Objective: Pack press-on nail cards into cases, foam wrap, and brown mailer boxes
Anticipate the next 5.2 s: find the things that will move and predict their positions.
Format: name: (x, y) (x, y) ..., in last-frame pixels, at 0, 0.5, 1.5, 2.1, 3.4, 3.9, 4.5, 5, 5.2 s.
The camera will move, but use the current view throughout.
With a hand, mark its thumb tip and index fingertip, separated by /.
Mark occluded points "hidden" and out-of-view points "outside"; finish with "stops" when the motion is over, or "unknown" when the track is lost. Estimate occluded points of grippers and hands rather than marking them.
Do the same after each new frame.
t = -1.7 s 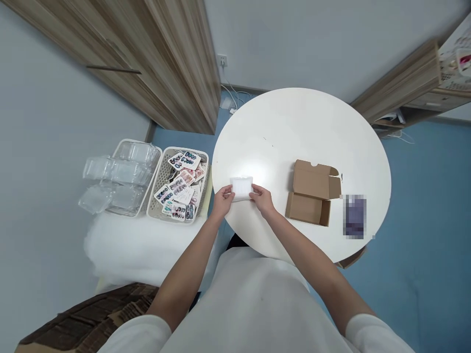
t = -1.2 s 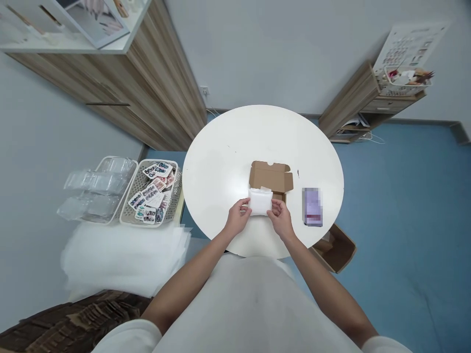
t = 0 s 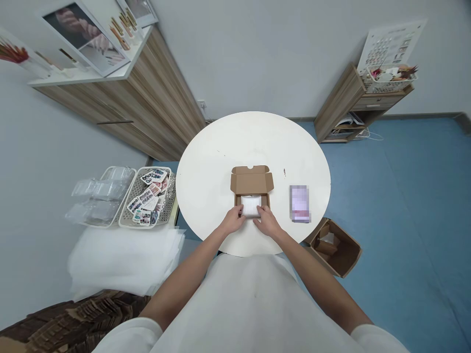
brown cardboard mailer box: (252, 194) (252, 194) (251, 198) (250, 208) stops
left hand: (245, 216)/(248, 212) (226, 189)/(229, 190) (218, 190)/(233, 190) (234, 207)/(232, 204) (240, 231)/(231, 207) (234, 207)/(232, 195) (233, 207)/(233, 197) stops
right hand: (255, 220)/(255, 208) (274, 190)/(274, 187) (279, 189)/(266, 189) (269, 204)/(268, 199) (267, 225)/(266, 207) (268, 199)/(265, 198) (268, 197)/(265, 197) (268, 199)/(266, 197) (267, 203)/(266, 199)

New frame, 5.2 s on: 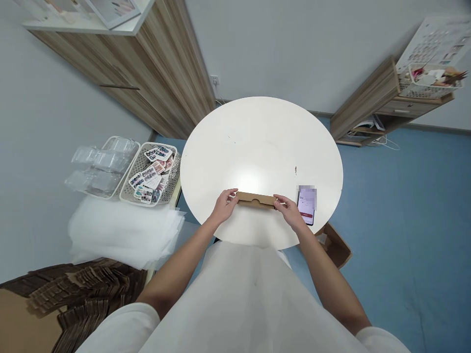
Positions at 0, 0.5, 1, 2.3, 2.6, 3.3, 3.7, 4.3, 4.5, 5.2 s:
brown cardboard mailer box: (255, 200) (255, 201) (255, 203) (268, 229) (319, 259) (405, 297) (361, 278) hidden hidden hidden
left hand: (236, 198)/(238, 191) (237, 201)/(238, 193) (241, 206)/(237, 196) (255, 229)/(254, 210) (303, 258)/(307, 234) (378, 296)/(380, 275) (321, 259)/(322, 245) (210, 231)/(211, 223) (196, 229)/(197, 221) (147, 201)/(144, 196)
right hand: (275, 202)/(273, 196) (274, 205)/(273, 198) (269, 213)/(270, 201) (278, 242)/(288, 232) (325, 274)/(337, 272) (387, 310)/(400, 315) (337, 266)/(344, 254) (224, 236)/(222, 231) (214, 230)/(212, 226) (166, 192)/(165, 188)

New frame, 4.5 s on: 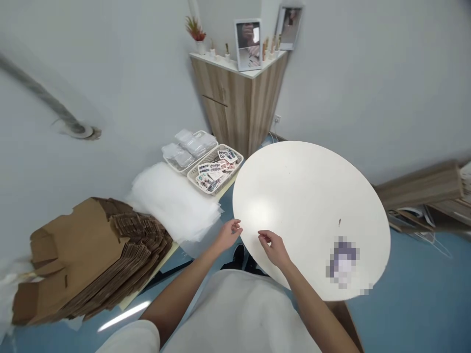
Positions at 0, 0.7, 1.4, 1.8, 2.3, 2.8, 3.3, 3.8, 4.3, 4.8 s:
press-on nail card: (215, 169) (215, 169) (215, 171) (215, 169) (245, 191) (286, 242) (287, 240) (292, 236) (288, 240) (267, 223)
left hand: (242, 231)/(242, 225) (210, 189)/(208, 184) (212, 176)/(209, 171) (211, 175)/(208, 171) (239, 191)/(236, 186) (288, 233)/(286, 219) (286, 231)/(286, 230) (284, 240)/(281, 240) (279, 246)/(290, 227) (259, 229)/(267, 213)
right hand: (262, 240)/(257, 235) (228, 189)/(226, 185) (218, 175)/(220, 167) (217, 173)/(218, 165) (248, 196)/(252, 191) (295, 240)/(293, 238) (296, 250)/(295, 251) (297, 244)/(300, 242) (299, 237)/(298, 235) (268, 236)/(276, 218)

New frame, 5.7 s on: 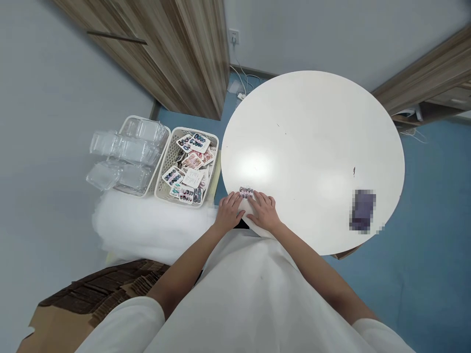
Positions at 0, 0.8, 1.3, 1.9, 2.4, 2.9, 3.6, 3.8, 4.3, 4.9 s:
press-on nail card: (247, 193) (241, 180) stops
clear hinged plastic case: hidden hidden hidden hidden hidden hidden (102, 180) (101, 180) (105, 198) (253, 230)
left hand: (244, 210)/(244, 198) (239, 198)/(239, 183) (240, 199)/(237, 184) (240, 250)/(236, 237) (208, 282)/(205, 266) (160, 269)/(150, 245) (84, 191)/(95, 187) (85, 190)/(97, 185) (99, 211)/(111, 202) (240, 233)/(241, 222)
right hand: (249, 215)/(249, 198) (242, 201)/(243, 185) (245, 205)/(246, 186) (272, 236)/(268, 219) (233, 250)/(225, 242) (178, 236)/(174, 227) (112, 191)/(109, 174) (113, 193)/(108, 175) (124, 209)/(121, 191) (263, 239)/(266, 221)

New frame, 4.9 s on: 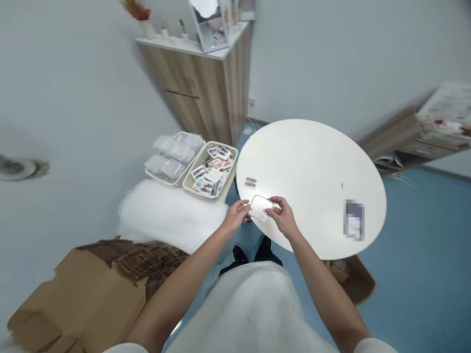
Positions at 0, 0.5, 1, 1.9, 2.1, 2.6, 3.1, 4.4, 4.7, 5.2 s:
clear hinged plastic case: (260, 207) (306, 212) (307, 208) (314, 215) (314, 216) (315, 220) (310, 218) (301, 210) stops
left hand: (250, 206)/(250, 204) (306, 212)/(299, 205) (306, 206)/(299, 200) (309, 226)/(311, 203) (309, 228)/(309, 205) (310, 232)/(309, 208) (303, 224)/(301, 214) (290, 223)/(289, 214) (292, 222)/(292, 215) (293, 223)/(293, 215)
right hand: (267, 211)/(270, 201) (317, 215)/(313, 206) (311, 227)/(312, 209) (316, 229)/(320, 216) (316, 232)/(319, 217) (321, 235)/(320, 221) (324, 219)/(320, 213) (311, 225)/(306, 222) stops

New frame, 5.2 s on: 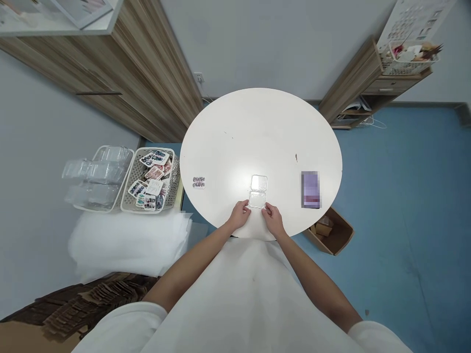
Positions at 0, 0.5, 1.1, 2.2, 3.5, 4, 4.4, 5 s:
press-on nail card: (199, 182) (199, 182) (199, 182) (232, 195) (258, 200) (257, 200) (257, 203) (266, 213)
clear hinged plastic case: (258, 193) (258, 191) (258, 191) (258, 191) (258, 191) (258, 191) (258, 195) (266, 203)
left hand: (250, 211)/(250, 202) (202, 200)/(204, 192) (199, 190)/(194, 175) (228, 205)/(228, 184) (251, 208)/(254, 192) (250, 211)/(250, 191) (253, 209)/(252, 200) (261, 209)/(257, 207)
right hand: (263, 210)/(264, 203) (246, 216)/(254, 201) (205, 189)/(206, 176) (237, 204)/(239, 184) (264, 209)/(262, 193) (263, 211)/(264, 194) (265, 208)/(263, 195) (276, 213)/(273, 202)

